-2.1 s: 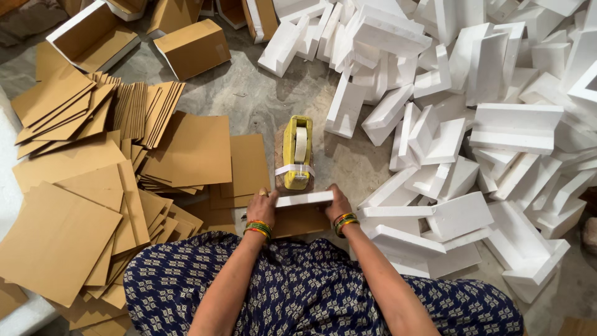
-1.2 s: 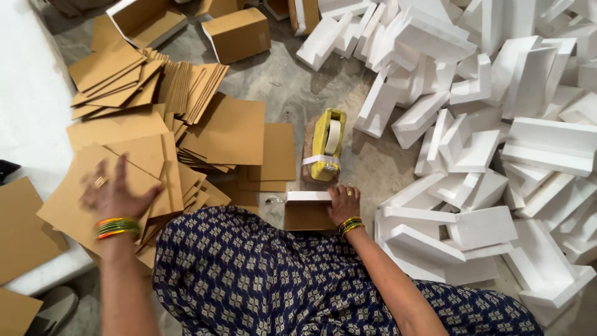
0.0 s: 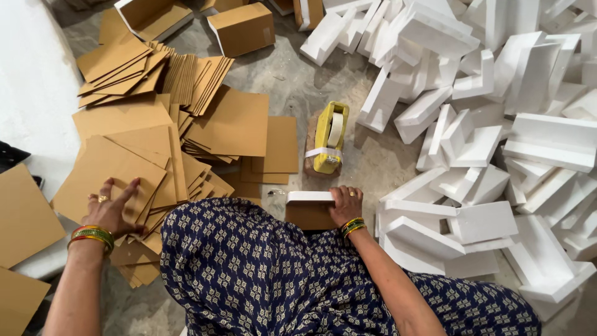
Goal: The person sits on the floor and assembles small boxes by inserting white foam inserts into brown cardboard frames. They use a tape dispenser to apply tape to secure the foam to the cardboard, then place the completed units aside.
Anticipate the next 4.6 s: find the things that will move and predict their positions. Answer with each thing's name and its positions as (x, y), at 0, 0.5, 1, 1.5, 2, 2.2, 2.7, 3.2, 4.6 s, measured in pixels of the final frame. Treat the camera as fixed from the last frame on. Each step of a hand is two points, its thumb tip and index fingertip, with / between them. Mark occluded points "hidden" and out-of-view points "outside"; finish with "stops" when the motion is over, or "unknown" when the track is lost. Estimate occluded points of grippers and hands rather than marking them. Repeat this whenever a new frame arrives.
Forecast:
L-shaped white foam piece lined with cardboard: (311, 208) (313, 209) (357, 183) (348, 170) (334, 185) (317, 186) (315, 190) (339, 201) (315, 200)
large brown cardboard sheet: (108, 185) (113, 190) (157, 102) (304, 168) (298, 185) (287, 176) (292, 169) hidden hidden
left hand: (148, 234)/(140, 184) (125, 242)/(137, 189) (159, 164)/(143, 144) (292, 211)/(293, 178) (300, 200)/(307, 200) (306, 212)/(314, 203) (317, 216)/(313, 211) (325, 221)/(313, 207) (340, 224)/(335, 223)
right hand: (334, 207)/(332, 192) (335, 208)/(334, 194) (361, 191)/(369, 182) (358, 177)/(360, 167) (345, 189)/(346, 179) (330, 190)/(342, 179) (330, 196)/(346, 173) (334, 211)/(339, 198) (341, 202)/(339, 189)

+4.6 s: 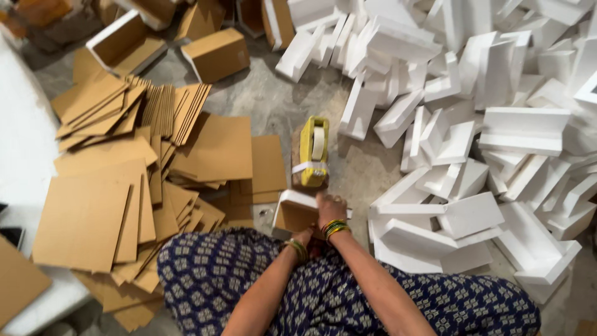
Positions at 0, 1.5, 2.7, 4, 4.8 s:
L-shaped white foam piece lined with cardboard: (298, 211) (297, 213) (294, 219) (293, 218) (323, 219)
left hand: (326, 231)/(321, 231) (291, 212)/(298, 195) (301, 219)/(301, 201) (308, 223)/(298, 203) (292, 216)/(295, 203)
right hand: (324, 209)/(321, 197) (315, 213)/(318, 196) (310, 228)/(313, 223) (309, 205)/(314, 206) (337, 222)/(339, 211)

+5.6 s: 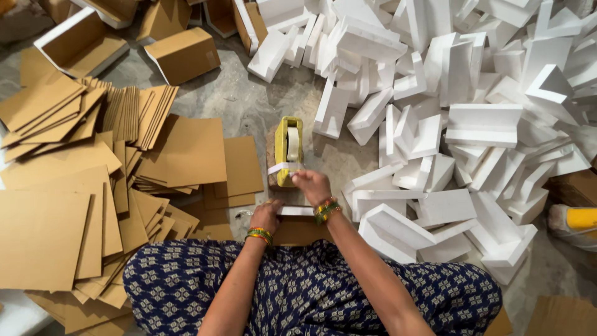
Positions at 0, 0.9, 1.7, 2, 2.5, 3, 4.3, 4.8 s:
L-shaped white foam piece lined with cardboard: (298, 222) (311, 216) (302, 232) (300, 231) (302, 228) (299, 231) (282, 217) (280, 222)
left hand: (275, 216)/(282, 202) (280, 219)/(283, 200) (282, 228)/(286, 207) (283, 230)/(280, 213) (290, 230)/(284, 207) (291, 234)/(279, 203) (288, 214)/(284, 201) (297, 223)/(282, 205)
right hand: (295, 180)/(296, 176) (289, 230)/(294, 225) (286, 193)/(290, 196) (284, 205)/(288, 205) (284, 199)/(291, 204) (289, 224)/(288, 211) (303, 227)/(301, 222) (295, 229)/(301, 226)

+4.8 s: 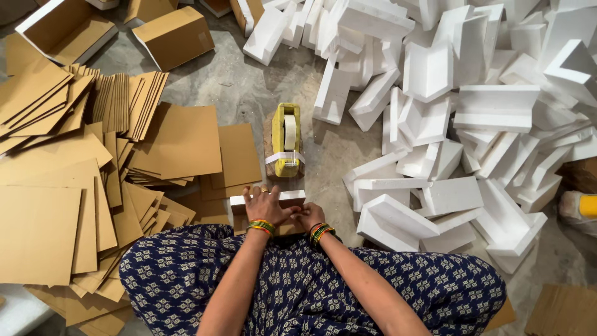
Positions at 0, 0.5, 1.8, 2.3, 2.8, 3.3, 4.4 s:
L-shaped white foam piece lined with cardboard: (275, 208) (275, 209) (308, 205) (302, 209) (309, 208) (311, 209) (302, 212)
left hand: (291, 209)/(275, 191) (286, 211)/(277, 193) (276, 200)/(278, 186) (274, 207)/(279, 191) (277, 206)/(279, 192) (277, 209)/(281, 193) (287, 214)/(282, 198)
right hand: (291, 215)/(298, 211) (295, 183)/(295, 179) (342, 205)/(338, 193) (291, 149)/(295, 158) (286, 225)/(287, 219) (288, 219)/(289, 217) (286, 185)/(294, 189)

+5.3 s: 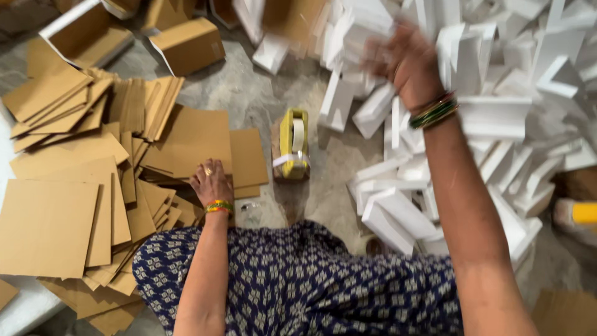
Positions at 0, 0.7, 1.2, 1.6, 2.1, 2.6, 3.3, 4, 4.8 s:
L-shaped white foam piece: (399, 219) (383, 209) (315, 212) (262, 182) (289, 184) (290, 192) (284, 203) (285, 201) (285, 192)
small creased brown cardboard sheet: (190, 142) (221, 149) (273, 196) (293, 203) (286, 205) (287, 213) (287, 221) (286, 220) (305, 178)
large brown cardboard sheet: (48, 228) (48, 228) (48, 228) (48, 228) (48, 228) (48, 228) (48, 228) (48, 226) (249, 201)
left hand: (227, 184)/(215, 161) (180, 172)/(189, 173) (235, 189)/(238, 185) (260, 204)/(256, 193) (255, 196)/(254, 176) (254, 198)/(258, 185) (241, 189)/(237, 184) (23, 220)/(24, 223) (229, 203)/(232, 202)
right hand: (389, 62)/(384, 51) (389, 200)/(394, 181) (314, 185)/(310, 179) (314, 211)/(322, 202) (308, 202)/(317, 186) (310, 207)/(315, 194) (307, 207)/(303, 194) (310, 208)/(305, 195) (307, 199)/(302, 185)

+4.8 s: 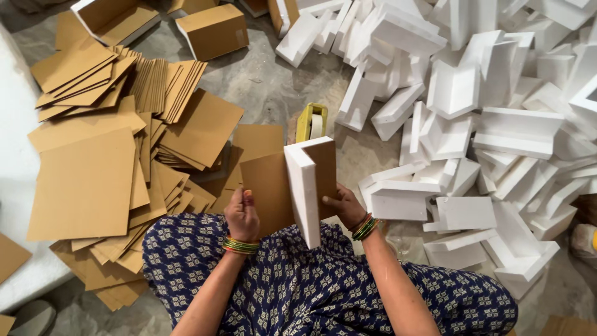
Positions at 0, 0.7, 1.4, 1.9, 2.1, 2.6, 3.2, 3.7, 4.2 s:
L-shaped white foam piece: (304, 187) (286, 176) (300, 193) (309, 174) (314, 180) (313, 188) (294, 184) (279, 185) (285, 186)
small creased brown cardboard sheet: (323, 177) (307, 189) (304, 210) (310, 198) (314, 203) (310, 211) (296, 204) (280, 204) (285, 205)
large brown cardboard sheet: (268, 191) (285, 187) (296, 184) (308, 165) (314, 169) hidden hidden hidden hidden
left hand: (247, 191)/(250, 191) (284, 206)/(273, 195) (282, 209)/(260, 193) (283, 180)/(285, 176) (290, 184)/(288, 172) (294, 197)/(292, 190) (284, 187)/(270, 176) (294, 187)/(291, 175) (302, 192)/(302, 178)
right hand: (323, 198)/(318, 184) (311, 208)/(324, 196) (333, 196)/(325, 185) (336, 183)/(348, 164) (335, 190)/(339, 173) (328, 204)/(332, 192) (315, 196)/(320, 181) (304, 195)/(309, 177) (314, 151)/(316, 156)

